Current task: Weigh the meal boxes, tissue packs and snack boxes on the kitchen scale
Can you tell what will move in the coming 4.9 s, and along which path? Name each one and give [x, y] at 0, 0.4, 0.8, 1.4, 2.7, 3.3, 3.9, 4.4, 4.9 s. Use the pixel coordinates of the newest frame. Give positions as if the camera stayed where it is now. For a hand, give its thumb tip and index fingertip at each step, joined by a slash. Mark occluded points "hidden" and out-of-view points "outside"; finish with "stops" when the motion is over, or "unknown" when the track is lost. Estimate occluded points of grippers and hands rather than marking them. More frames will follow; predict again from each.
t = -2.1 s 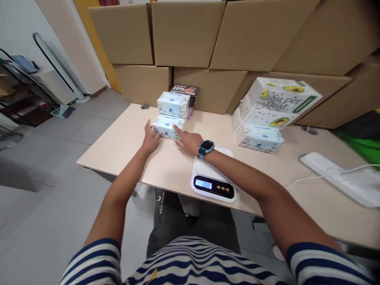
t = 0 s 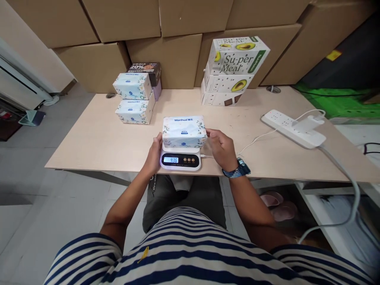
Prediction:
white and blue tissue pack: [184, 131] [182, 133] [182, 132] [182, 134] [184, 132] [184, 132] [184, 131] [184, 131] [129, 106]
left hand: [153, 135]/[168, 130] [155, 139]/[172, 133] [153, 138]/[172, 132] [153, 139]/[171, 134] [153, 138]/[170, 130] [149, 138]/[171, 131] [143, 138]/[160, 129] [143, 137]/[165, 123] unknown
right hand: [211, 133]/[202, 130] [206, 137]/[198, 132] [205, 140]/[199, 132] [203, 145]/[199, 134] [195, 152]/[217, 130] [190, 156]/[208, 131] [222, 148]/[235, 130] [198, 137]/[206, 121] [138, 109]/[137, 85]

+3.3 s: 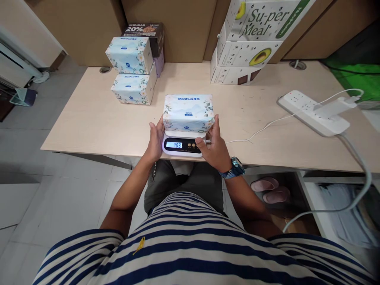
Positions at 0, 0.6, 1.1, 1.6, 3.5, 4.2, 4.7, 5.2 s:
white and blue tissue pack: [188, 113] [188, 113] [188, 112] [124, 80] [123, 71] stops
avocado Super Meal box: [267, 17] [267, 17] [267, 17] [267, 17] outside [188, 110] [189, 110] [191, 109]
left hand: [148, 119]/[173, 111] [141, 119]/[161, 110] [141, 117]/[167, 102] unknown
right hand: [193, 140]/[215, 112] [230, 132]/[246, 112] [204, 119]/[213, 100] [135, 84]/[132, 51] outside/[276, 11] [222, 130]/[211, 113] [230, 127]/[213, 114] [242, 123]/[219, 115]

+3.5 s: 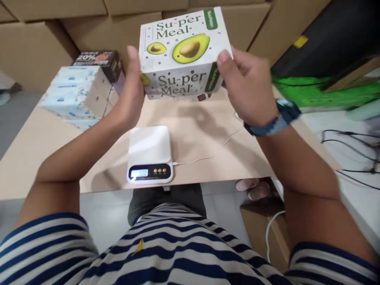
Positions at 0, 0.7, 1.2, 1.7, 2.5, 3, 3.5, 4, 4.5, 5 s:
avocado Super Meal box: [183, 51] [147, 143] [149, 141] [152, 139] [148, 142] [148, 142] [149, 140] [150, 140] [147, 142] [83, 169]
left hand: [112, 47]/[150, 69] [101, 156]/[123, 142] [107, 162]/[130, 141] [138, 172]/[130, 143] [109, 165]/[125, 140] [109, 166]/[126, 142] [119, 165]/[127, 146] [104, 164]/[110, 142] [83, 154]/[108, 128] [16, 185]/[53, 154]
right hand: [216, 54]/[200, 59] [177, 164]/[173, 140] [186, 158]/[177, 138] [198, 152]/[184, 137] [193, 157]/[199, 132] [185, 157]/[196, 132] [184, 160]/[181, 135] [197, 152]/[204, 128] [184, 144]/[185, 124] [97, 189]/[99, 159]

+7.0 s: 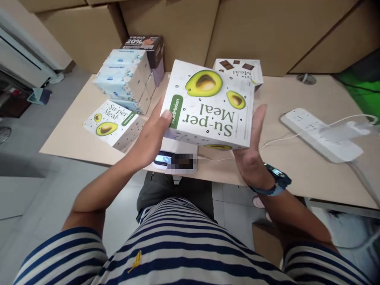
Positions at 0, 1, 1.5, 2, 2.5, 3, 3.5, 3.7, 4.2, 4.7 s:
avocado Super Meal box: [113, 125] [122, 123] [124, 119] [119, 116] stops
avocado Super Meal box: [209, 105] [178, 132] [177, 131] [177, 127] [179, 126] [181, 126] [180, 126] [180, 126] [180, 126] [117, 135]
left hand: [169, 107]/[180, 99] [124, 142]/[115, 130] [127, 140]/[118, 126] [129, 143]/[147, 124] [136, 133]/[168, 127] [135, 137]/[159, 122] unknown
right hand: [249, 159]/[262, 103] [187, 158]/[196, 131] [192, 161]/[201, 127] [235, 145]/[239, 109] [207, 155]/[207, 116] [221, 156]/[213, 120] [226, 156]/[221, 119] [254, 166]/[248, 123] [307, 158]/[281, 133] [144, 172]/[168, 126]

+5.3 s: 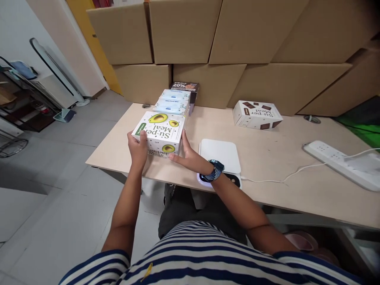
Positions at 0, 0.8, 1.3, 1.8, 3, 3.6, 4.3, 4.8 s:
avocado Super Meal box: [159, 133] [168, 124] stops
chocolate Super Meal box: [257, 115] [257, 115] [252, 110] [278, 94] [227, 144] stops
right hand: [168, 156]/[185, 125] [274, 121]/[273, 105] [273, 103]/[273, 105] [345, 104]/[304, 90] [237, 168]/[252, 156] [253, 173]/[244, 171] [264, 169]/[247, 170] [273, 170]/[250, 163]

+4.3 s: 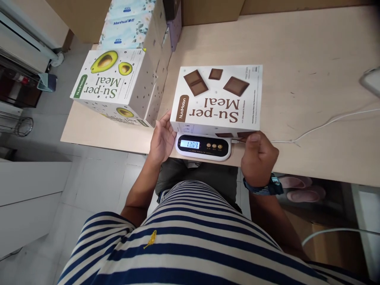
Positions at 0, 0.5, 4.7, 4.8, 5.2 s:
chocolate Super Meal box: [217, 101] [218, 98] [72, 55] stops
left hand: [155, 114]/[176, 110] [155, 115]/[174, 110] [109, 129]/[99, 123] [104, 132]/[104, 125] [107, 136]/[111, 130]
right hand: [254, 134]/[235, 133] [268, 134]/[242, 123] unknown

